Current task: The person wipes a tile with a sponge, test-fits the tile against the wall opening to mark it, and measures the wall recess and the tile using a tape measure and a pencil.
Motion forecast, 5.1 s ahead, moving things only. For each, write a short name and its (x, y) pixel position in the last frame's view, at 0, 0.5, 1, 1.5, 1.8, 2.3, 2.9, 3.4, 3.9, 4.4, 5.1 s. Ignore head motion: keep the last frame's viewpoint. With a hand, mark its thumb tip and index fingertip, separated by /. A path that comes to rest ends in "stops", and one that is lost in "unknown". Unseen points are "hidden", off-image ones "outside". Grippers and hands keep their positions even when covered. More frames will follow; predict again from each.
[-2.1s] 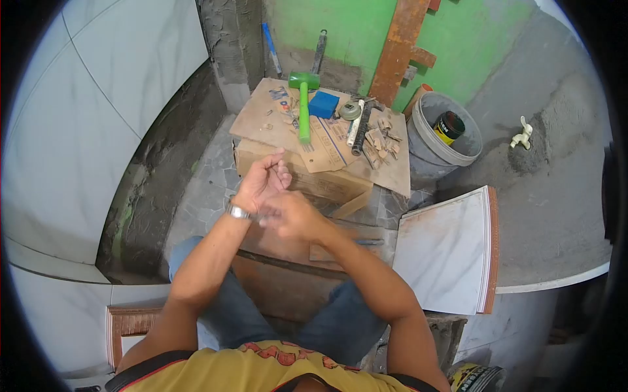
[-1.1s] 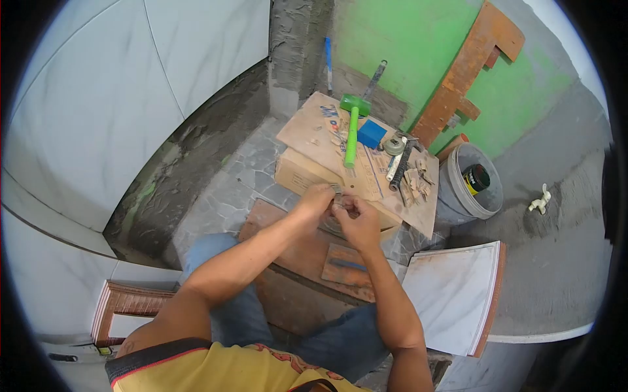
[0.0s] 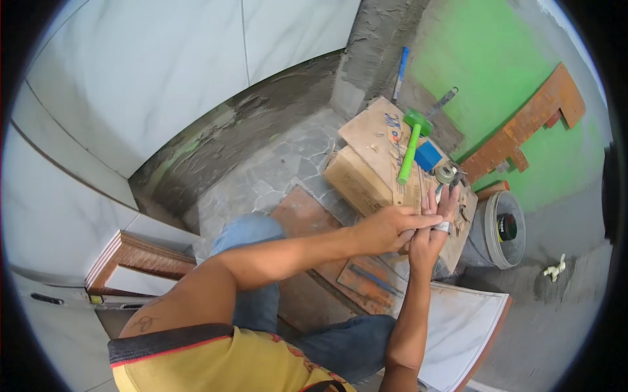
left hand: (416, 232)/(439, 221) (400, 234)/(416, 217) (404, 246)/(418, 229) (408, 258)/(419, 249) (402, 248)/(403, 242) (411, 275)/(420, 269) (419, 286)/(417, 280) (418, 280)/(421, 272) (428, 281)/(426, 268) (424, 254)/(430, 251) (427, 246)/(432, 246)
right hand: (430, 211)/(455, 187) (409, 210)/(416, 195) (402, 219)/(411, 201) (413, 195)/(401, 191) (468, 208)/(446, 201) (489, 236)/(467, 237) (483, 240)/(465, 239) (451, 224)/(446, 230) (464, 225)/(453, 229) (488, 310)/(493, 308) (463, 351)/(472, 348)

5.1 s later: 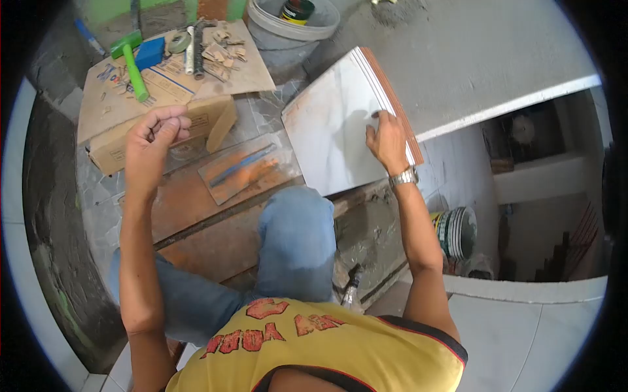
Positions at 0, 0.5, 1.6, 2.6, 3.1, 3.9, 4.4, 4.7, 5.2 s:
white marble-patterned tile: (334, 127) (330, 128) (332, 104) (100, 251) (89, 259) (81, 246) (78, 239) (78, 246) (76, 249)
blue sponge: (149, 53) (149, 53) (149, 53) (149, 53) (149, 53) (149, 53) (134, 31) (70, 234) (107, 242)
left hand: (173, 119)/(182, 111) (172, 138)/(179, 130) (49, 166)/(48, 148) (68, 277)/(57, 268) (56, 277)/(56, 282) (32, 233)/(35, 236) (28, 229)/(30, 229) (25, 223)/(32, 225) (25, 237)/(31, 238)
right hand: (370, 127)/(377, 116) (361, 155)/(365, 140) (435, 90)/(423, 48) (54, 264)/(49, 260) (33, 99)/(52, 78) (151, 89)/(155, 87) (138, 37)/(145, 30) (83, 234)/(73, 225) (121, 250)/(107, 251)

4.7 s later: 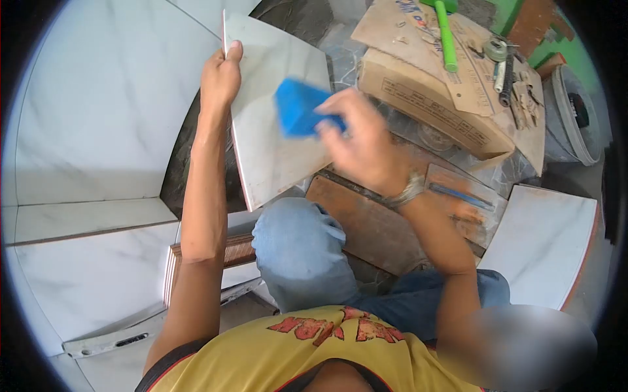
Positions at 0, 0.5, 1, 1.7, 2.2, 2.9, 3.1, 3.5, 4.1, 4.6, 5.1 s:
blue sponge: (304, 108) (321, 145) (323, 154) (262, 49) (270, 31) (334, 141) (277, 154) (268, 121) (332, 54) (352, 153) (320, 76)
left hand: (237, 42)/(241, 52) (224, 53)/(229, 62) (222, 49)/(227, 59) (214, 46)/(233, 55) (213, 39)/(240, 47) (220, 54)/(220, 65) (215, 59)/(224, 67) (202, 75)/(215, 79) (193, 102)/(207, 102) (189, 93)/(205, 99) (190, 92)/(208, 107)
right hand: (326, 126)/(324, 107) (329, 165)/(315, 153) (329, 169)/(319, 160) (267, 66)/(267, 57) (274, 43)/(279, 16) (336, 147)/(339, 133) (303, 157)/(307, 135) (274, 141)/(277, 111) (329, 60)/(339, 51) (357, 153)/(350, 142) (334, 73)/(324, 69)

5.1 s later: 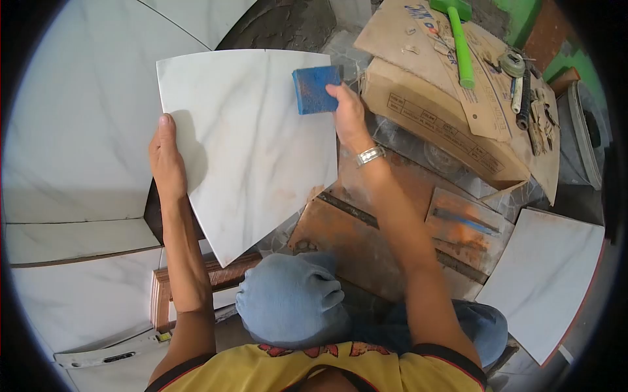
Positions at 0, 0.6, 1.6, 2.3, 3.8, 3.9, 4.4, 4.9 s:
white marble-patterned tile: (250, 142) (250, 141) (258, 135) (264, 126) (285, 148) (304, 158) (289, 155) (273, 154)
blue sponge: (317, 89) (252, 196) (317, 205) (275, 220) (224, 182) (255, 200) (364, 205) (357, 132)
left hand: (162, 111)/(184, 128) (162, 106)/(186, 115) (180, 91)/(202, 93) (167, 87)/(188, 100) (208, 123)/(224, 131) (229, 130)/(240, 132) (202, 118)/(213, 121) (183, 140)/(197, 145)
right hand: (333, 86)/(323, 80) (271, 204)/(261, 189) (335, 207)/(318, 194) (289, 216)/(270, 212) (247, 188)/(226, 176) (271, 200)/(247, 191) (373, 209)/(367, 200) (370, 142)/(361, 126)

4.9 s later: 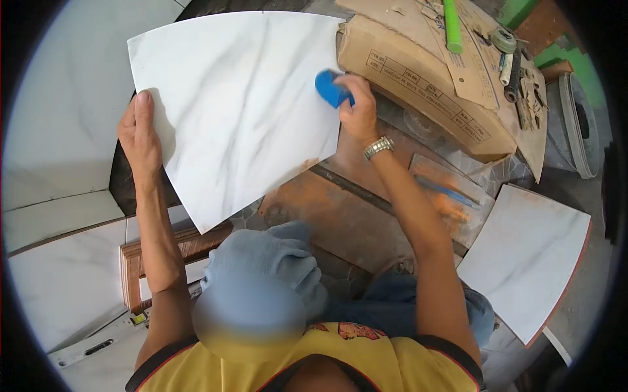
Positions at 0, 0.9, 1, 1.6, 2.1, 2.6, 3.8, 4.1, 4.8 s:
white marble-patterned tile: (240, 108) (221, 117) (210, 118) (172, 121) (174, 131) (204, 32) outside outside outside
blue sponge: (333, 88) (567, 89) (561, 98) (543, 117) stops
left hand: (144, 96)/(159, 102) (150, 133)/(156, 127) (147, 135)/(154, 129) (141, 128)/(147, 136) (125, 166)/(132, 166) (166, 90)/(165, 83) (227, 28)/(222, 26) stops
right hand: (347, 100)/(338, 82) (562, 98)/(574, 99) (557, 111)/(569, 106) (443, 22)/(428, 11) (221, 57)/(229, 45) outside outside outside outside

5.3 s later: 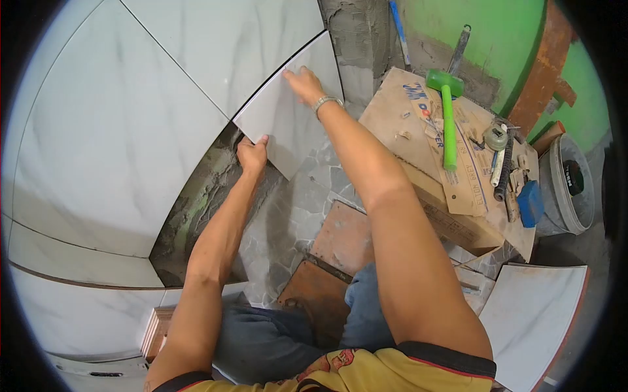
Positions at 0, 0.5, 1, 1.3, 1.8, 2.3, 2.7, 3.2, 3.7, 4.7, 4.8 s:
right hand: (284, 72)/(303, 69) (280, 72)/(298, 73) (280, 68)/(297, 69) (282, 69)/(299, 68) (278, 77)/(297, 72) (283, 78)/(298, 71) (310, 74)/(317, 75) (283, 83)/(297, 81) (264, 92)/(286, 84) (287, 179)/(301, 158) (287, 179)/(301, 158)

